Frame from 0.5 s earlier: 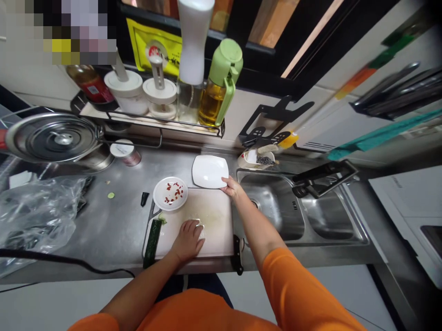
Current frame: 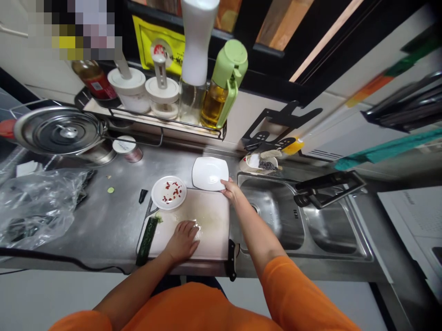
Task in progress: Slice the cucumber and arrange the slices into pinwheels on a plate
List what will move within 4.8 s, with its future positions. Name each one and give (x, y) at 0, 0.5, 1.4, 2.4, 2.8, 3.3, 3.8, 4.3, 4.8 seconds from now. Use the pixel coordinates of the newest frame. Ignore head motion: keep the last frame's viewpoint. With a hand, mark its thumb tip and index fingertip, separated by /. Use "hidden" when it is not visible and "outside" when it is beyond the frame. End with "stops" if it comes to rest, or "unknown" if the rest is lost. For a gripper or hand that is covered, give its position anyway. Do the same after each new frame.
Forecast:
black-handled kitchen knife: (233, 241) (233, 241) (232, 235) (216, 228) (216, 224) (215, 220) (213, 220) (211, 221) (216, 237)
long dark green cucumber piece: (147, 240) (147, 240) (147, 240) (201, 231) (196, 229) (197, 229) (201, 229) stops
left hand: (198, 240)/(199, 229) (197, 241)/(199, 230) (182, 234)/(183, 224) (199, 236)/(201, 224) (194, 235)/(192, 221) (197, 243)/(195, 226) (202, 235)/(206, 224) (205, 234)/(208, 227) (204, 235)/(207, 230)
right hand: (220, 181)/(222, 175) (220, 182)/(223, 182) (228, 239)/(232, 237) (222, 249)/(218, 237) (223, 246)/(219, 235) (222, 238)/(219, 234) (225, 240)/(218, 235) (223, 237)/(216, 232) (232, 263)/(223, 249)

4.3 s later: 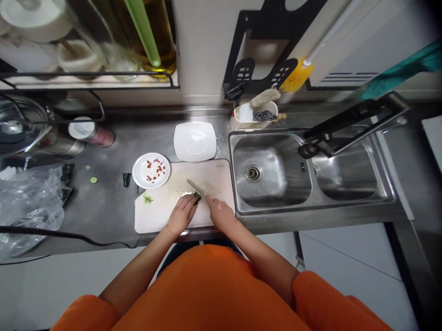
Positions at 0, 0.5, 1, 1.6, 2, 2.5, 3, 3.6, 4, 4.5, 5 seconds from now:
black-handled kitchen knife: (200, 192) (207, 207) (207, 207) (207, 206) (207, 205) (205, 203) (200, 196) (205, 199) (207, 208) (207, 207) (205, 203)
right hand: (215, 205)/(209, 201) (226, 228)/(216, 216) (225, 233)/(216, 216) (225, 230)/(217, 218) (226, 227)/(217, 220) (223, 222)/(215, 217) (215, 211)/(209, 209) (221, 217)/(214, 212) (226, 235)/(217, 221) (225, 234)/(217, 220) (222, 223)/(214, 216)

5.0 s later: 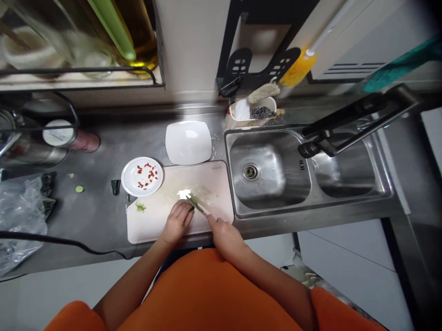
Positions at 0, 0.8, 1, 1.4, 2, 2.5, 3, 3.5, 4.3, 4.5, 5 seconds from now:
black-handled kitchen knife: (201, 210) (196, 202) (201, 203) (204, 214) (203, 212) (200, 209) (194, 202) (200, 203) (204, 215) (204, 215) (201, 211)
right hand: (220, 230)/(211, 223) (211, 216)/(205, 213) (217, 221)/(210, 216) (224, 240)/(215, 227) (223, 234)/(215, 228) (219, 228)/(211, 223) (209, 216)/(204, 214) (218, 221)/(211, 217) (226, 243)/(217, 231) (225, 239)/(216, 230) (220, 231)/(212, 225)

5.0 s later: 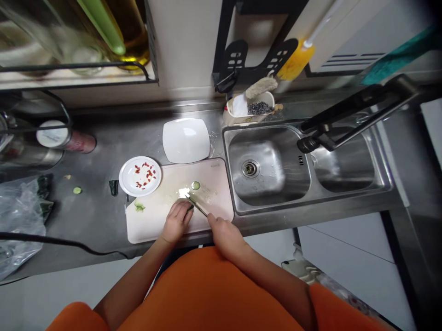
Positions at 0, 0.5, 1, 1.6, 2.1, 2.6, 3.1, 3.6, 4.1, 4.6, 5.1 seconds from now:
black-handled kitchen knife: (200, 209) (193, 199) (201, 196) (203, 212) (203, 212) (199, 207) (192, 199) (202, 203) (202, 212) (201, 210) (193, 201)
right hand: (220, 229)/(212, 223) (210, 215)/(203, 210) (218, 213)/(211, 207) (222, 231)/(214, 225) (222, 231)/(214, 227) (216, 224)/(210, 221) (209, 213)/(204, 212) (220, 220)/(213, 217) (221, 232)/(214, 227) (218, 228)/(212, 225) (209, 216)/(205, 215)

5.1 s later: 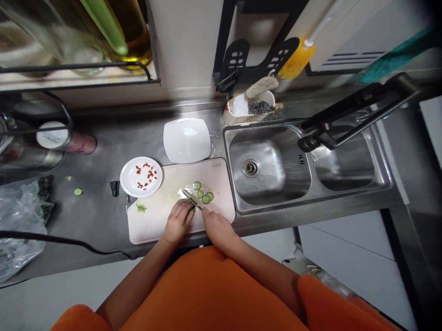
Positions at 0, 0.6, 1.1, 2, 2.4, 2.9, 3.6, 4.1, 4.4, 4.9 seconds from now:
black-handled kitchen knife: (195, 201) (201, 204) (205, 214) (199, 207) (192, 200) (203, 203) (204, 212) (202, 210) (198, 206) (193, 198)
right hand: (211, 215)/(206, 215) (219, 220)/(213, 217) (224, 231)/(216, 228) (216, 223)/(210, 220) (209, 214)/(205, 212) (220, 219)/(213, 214) (222, 231)/(215, 227) (219, 227)/(212, 225) (214, 222)/(209, 219) (210, 214)/(206, 212)

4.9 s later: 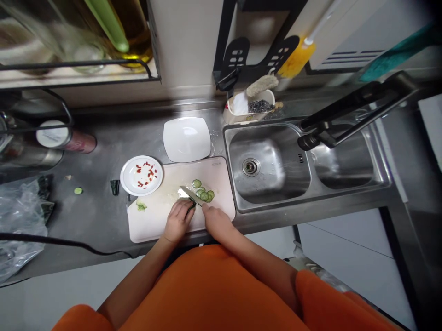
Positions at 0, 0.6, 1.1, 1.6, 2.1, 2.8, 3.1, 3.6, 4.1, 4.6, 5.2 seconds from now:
black-handled kitchen knife: (193, 197) (204, 212) (204, 213) (200, 207) (192, 198) (200, 207) (204, 205) (214, 204) (213, 215) (211, 212) (202, 209)
long dark green cucumber piece: (191, 205) (190, 206) (190, 206) (190, 206) (190, 206) (156, 218) (128, 218) (132, 229) stops
thin round cucumber slice: hidden hidden hidden hidden hidden hidden hidden hidden (190, 190) (179, 198) (180, 198)
left hand: (193, 209)/(194, 204) (193, 209)/(193, 205) (193, 209)/(193, 205) (193, 209)/(193, 205) (193, 209)/(194, 204) (161, 219)/(152, 210) (135, 216)/(119, 213) (195, 206)/(191, 198) (192, 189)/(191, 187) (177, 198)/(179, 199) (181, 202)/(177, 196)
right hand: (211, 212)/(206, 211) (224, 229)/(216, 226) (224, 231)/(216, 228) (217, 224)/(211, 222) (207, 212)/(203, 211) (220, 220)/(215, 217) (219, 212)/(217, 210) (218, 207)/(217, 206) (226, 221)/(223, 219) (226, 221)/(223, 221) (220, 227)/(212, 217)

